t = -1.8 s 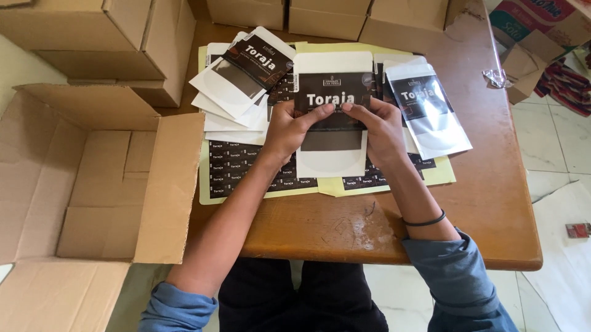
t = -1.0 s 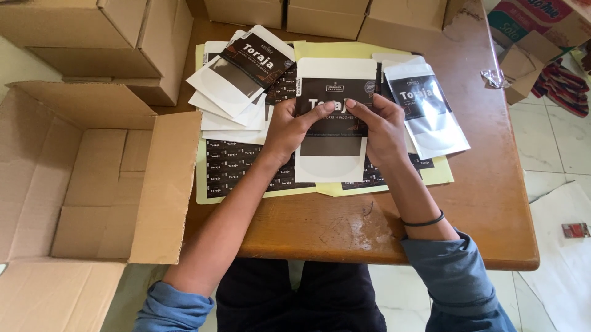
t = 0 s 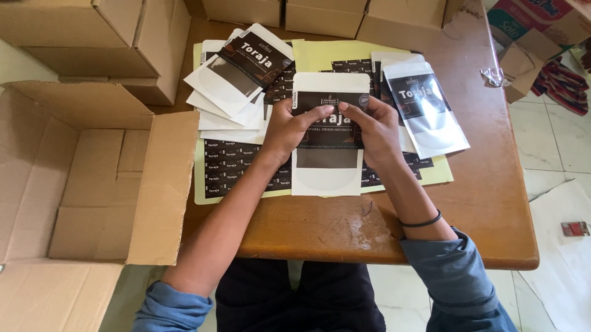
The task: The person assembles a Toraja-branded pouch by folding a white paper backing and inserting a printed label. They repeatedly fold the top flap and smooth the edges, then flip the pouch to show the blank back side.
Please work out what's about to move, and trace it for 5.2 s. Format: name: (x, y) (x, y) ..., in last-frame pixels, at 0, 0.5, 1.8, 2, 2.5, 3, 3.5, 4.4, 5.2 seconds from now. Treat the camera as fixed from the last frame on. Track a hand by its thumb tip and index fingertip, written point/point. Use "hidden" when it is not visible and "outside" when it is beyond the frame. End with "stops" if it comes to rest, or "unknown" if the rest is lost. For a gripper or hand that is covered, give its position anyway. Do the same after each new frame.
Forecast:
white pouch with dark Toraja label: (330, 133) (326, 131) (330, 147) (328, 147) (327, 150) (329, 154) (331, 153) (327, 145) (327, 146)
left hand: (322, 107)/(315, 103) (315, 104)/(307, 107) (322, 110)/(317, 116) (330, 104)/(325, 111) (331, 104)/(326, 108) (331, 112)/(317, 95) (329, 109)/(317, 94) (321, 99)/(302, 89) (324, 98)/(308, 90)
right hand: (338, 105)/(343, 103) (343, 103)/(343, 108) (331, 106)/(340, 115) (332, 103)/(339, 114) (334, 107)/(341, 104) (335, 111)/(344, 94) (338, 112)/(350, 93) (343, 105)/(352, 88) (343, 105)/(353, 88)

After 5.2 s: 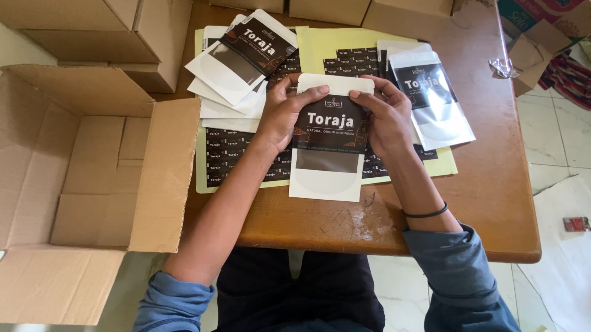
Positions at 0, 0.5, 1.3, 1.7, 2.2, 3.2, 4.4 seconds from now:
left hand: (329, 87)/(313, 78) (328, 90)/(309, 79) (324, 85)/(298, 76) (315, 76)/(297, 74) (305, 66)/(288, 101) (304, 73)/(307, 111) (341, 90)/(332, 101)
right hand: (349, 95)/(358, 77) (349, 95)/(360, 78) (361, 89)/(371, 72) (361, 88)/(374, 73) (366, 79)/(353, 103) (364, 73)/(347, 101) (336, 93)/(344, 105)

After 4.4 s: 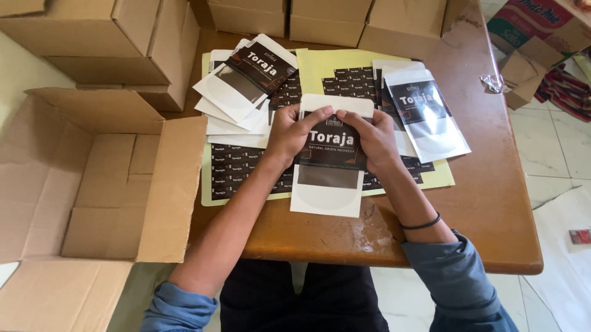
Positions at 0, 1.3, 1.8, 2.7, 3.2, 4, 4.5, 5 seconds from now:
white pouch with dark Toraja label: (331, 154) (328, 150) (329, 148) (327, 141) (332, 138) (303, 96) (341, 63) (338, 67)
left hand: (337, 106)/(329, 117) (330, 108)/(324, 113) (329, 106)/(322, 111) (319, 98)/(313, 99) (308, 90)/(306, 103) (257, 67)/(268, 73) (336, 121)/(325, 113) (336, 132)/(329, 119)
right hand: (333, 109)/(341, 120) (339, 106)/(344, 113) (345, 105)/(347, 109) (361, 102)/(358, 103) (366, 99)/(364, 98) (325, 155)/(322, 142) (336, 130)/(341, 115) (332, 132)/(338, 116)

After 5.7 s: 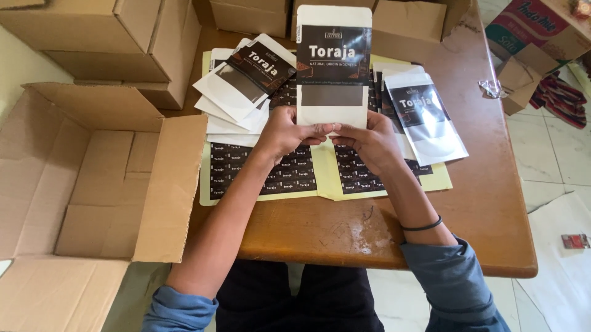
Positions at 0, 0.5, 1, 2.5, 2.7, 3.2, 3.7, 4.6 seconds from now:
white pouch with dark Toraja label: (333, 70) (334, 71) (336, 73) (332, 78) (330, 77) (336, 76) (335, 74) (336, 84)
left hand: (334, 128)/(325, 122) (335, 130)/(328, 124) (335, 134)/(329, 122) (334, 120)/(325, 112) (334, 122)/(324, 114) (340, 125)/(331, 117) (334, 114)/(325, 110) (335, 115)/(326, 112)
right hand: (333, 128)/(340, 117) (334, 128)/(339, 116) (335, 127)/(338, 114) (333, 127)/(342, 110) (336, 124)/(342, 109) (339, 119)/(345, 108) stops

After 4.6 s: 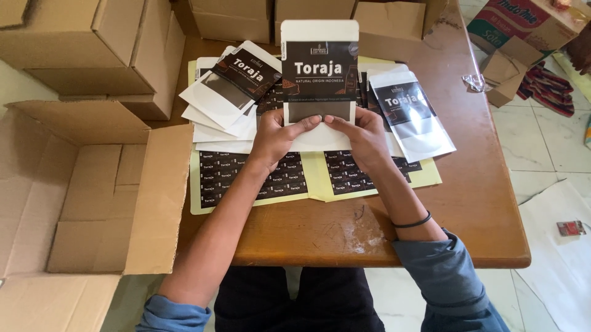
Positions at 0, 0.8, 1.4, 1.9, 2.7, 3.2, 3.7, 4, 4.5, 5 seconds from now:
white pouch with dark Toraja label: (319, 86) (319, 91) (325, 99) (327, 101) (322, 107) (321, 112) (319, 116) (320, 119) (320, 130) (319, 135)
left hand: (320, 117)/(311, 114) (318, 103)/(314, 109) (319, 105)/(312, 106) (323, 114)/(316, 113) (325, 112)/(317, 115) (323, 111)/(311, 124) (320, 108)/(306, 126) (314, 104)/(307, 122) (326, 123)/(318, 122) (319, 115)/(313, 119)
right hand: (321, 120)/(327, 114) (329, 113)/(332, 113) (332, 107)/(335, 108) (325, 115)/(332, 116) (322, 114)/(330, 116) (323, 111)/(329, 114) (333, 109)/(333, 117) (329, 111)/(333, 117) (321, 119)/(329, 118) (320, 115)/(327, 116)

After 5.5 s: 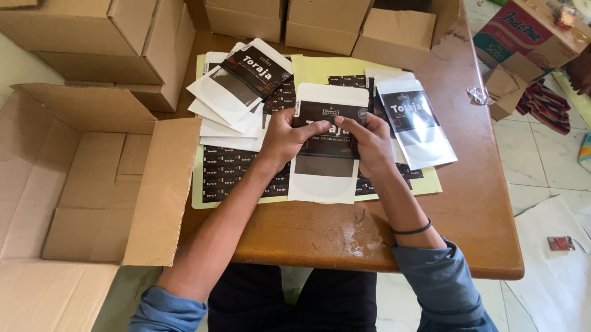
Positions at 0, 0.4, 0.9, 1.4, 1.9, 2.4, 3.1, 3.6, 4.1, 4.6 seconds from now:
white pouch with dark Toraja label: (328, 141) (328, 145) (326, 152) stops
left hand: (329, 124)/(324, 118) (328, 120)/(323, 117) (325, 113)/(318, 118) (325, 118)/(318, 120) (326, 118)/(319, 118) (326, 116)/(319, 116) (321, 107)/(315, 110) (307, 96)/(301, 131) (311, 101)/(300, 133) (311, 99)/(299, 135)
right hand: (333, 118)/(338, 121) (334, 117)/(339, 122) (329, 117)/(335, 127) (327, 117)/(334, 126) (329, 116)/(334, 124) (333, 114)/(338, 121) (340, 107)/(343, 114) (352, 96)/(340, 116) stops

